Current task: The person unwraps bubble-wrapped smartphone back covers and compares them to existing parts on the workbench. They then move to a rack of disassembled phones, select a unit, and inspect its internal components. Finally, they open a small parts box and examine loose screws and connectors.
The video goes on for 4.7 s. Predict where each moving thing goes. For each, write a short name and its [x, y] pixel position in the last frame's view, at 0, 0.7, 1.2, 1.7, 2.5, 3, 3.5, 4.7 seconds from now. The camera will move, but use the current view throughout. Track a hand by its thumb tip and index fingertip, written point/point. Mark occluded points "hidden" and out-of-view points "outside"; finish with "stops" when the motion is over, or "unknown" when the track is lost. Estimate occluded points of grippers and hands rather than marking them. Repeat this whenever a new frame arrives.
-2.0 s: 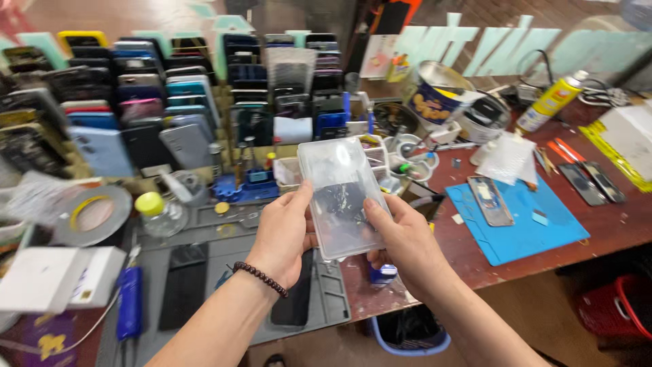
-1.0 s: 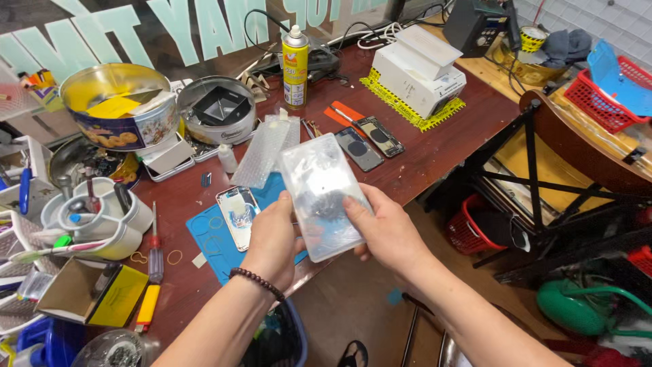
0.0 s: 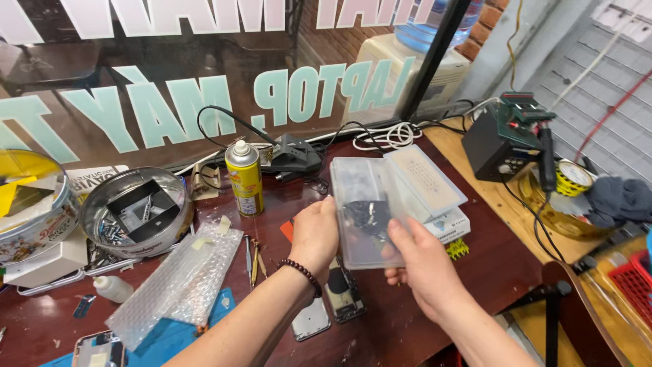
clear plastic parts box with hinged lid: [368, 212] [439, 168] [459, 156] [469, 145] stops
small clear zip bags of tiny black parts: hidden [397, 165] [394, 177] [379, 174] [369, 169] [370, 191] [380, 195] [393, 186]
left hand: [332, 200]/[346, 216] [380, 193]/[385, 202] [406, 188]/[378, 169] [377, 177]/[372, 176] [363, 170]/[371, 162] [358, 181]/[369, 179] [367, 188]/[379, 184] [375, 181]/[390, 179]
right hand: [396, 225]/[385, 230] [429, 177]/[412, 160] [442, 139]/[431, 145] [452, 140]/[444, 126] [454, 132]/[458, 135] [441, 182]/[429, 180] [424, 189]/[414, 187] [426, 169]/[420, 177]

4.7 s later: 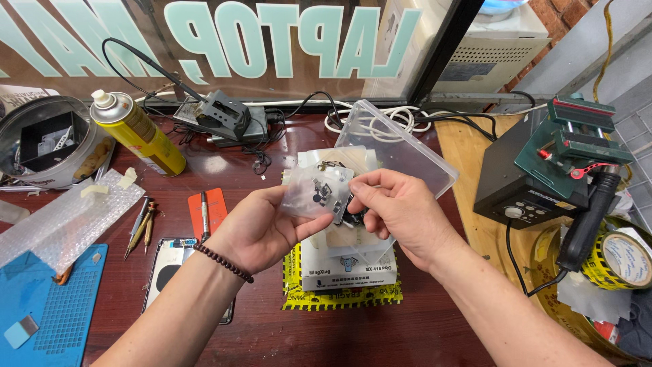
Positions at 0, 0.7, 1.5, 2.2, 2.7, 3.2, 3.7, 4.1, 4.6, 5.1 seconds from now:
small clear zip bags of tiny black parts: [317, 194] [305, 190] [300, 239] [289, 247] [294, 248] [322, 240] [318, 237] [325, 249] [327, 257] [322, 255]
left hand: [291, 181]/[319, 183] [274, 157]/[298, 154] [294, 238]/[292, 228] [299, 226]/[298, 218] [308, 210]/[302, 218] [336, 200]/[336, 195] [330, 193]/[326, 204] [339, 213]/[334, 200] [332, 218]/[332, 204] [333, 213]/[328, 197]
right hand: [358, 186]/[352, 194] [342, 221]/[342, 206] [373, 207]/[374, 195] [335, 209]/[341, 199] [346, 195]/[348, 195] [360, 192]/[359, 187] [362, 190]/[359, 183] [360, 206]/[361, 187] [349, 210]/[353, 183] [368, 194]/[365, 185]

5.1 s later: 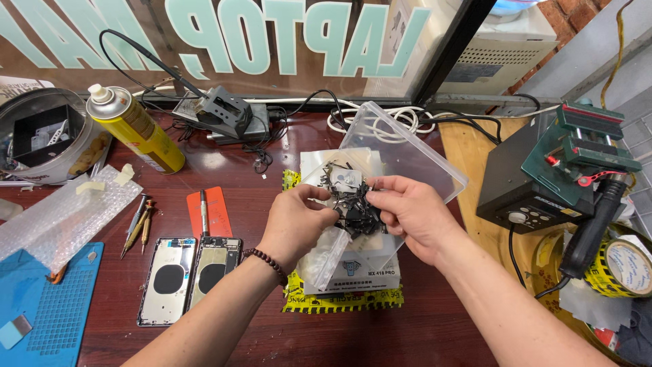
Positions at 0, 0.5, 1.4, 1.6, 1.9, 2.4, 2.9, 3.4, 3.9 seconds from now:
small clear zip bags of tiny black parts: [323, 257] [336, 247] [318, 254] [316, 252] [313, 253] [317, 248] [332, 242] [312, 217] [312, 212]
thin black flex cable: hidden hidden [384, 225] [392, 224] [389, 229] [397, 211] [390, 203] [388, 209] [383, 212]
left hand: [335, 215]/[330, 198] [354, 202]/[353, 200] [334, 207]/[316, 186] [331, 207]/[318, 192] [330, 208]/[324, 200] [337, 206]/[333, 202] [359, 204]/[367, 187] [340, 163]/[371, 181] [335, 150]/[372, 165]
right hand: [371, 197]/[367, 187] [369, 195]/[360, 187] [388, 237]/[391, 224] [395, 235]/[399, 220] [396, 234]/[398, 223] [405, 212]/[401, 211] [406, 196]/[397, 199] [403, 200]/[392, 200] [396, 205]/[387, 206]

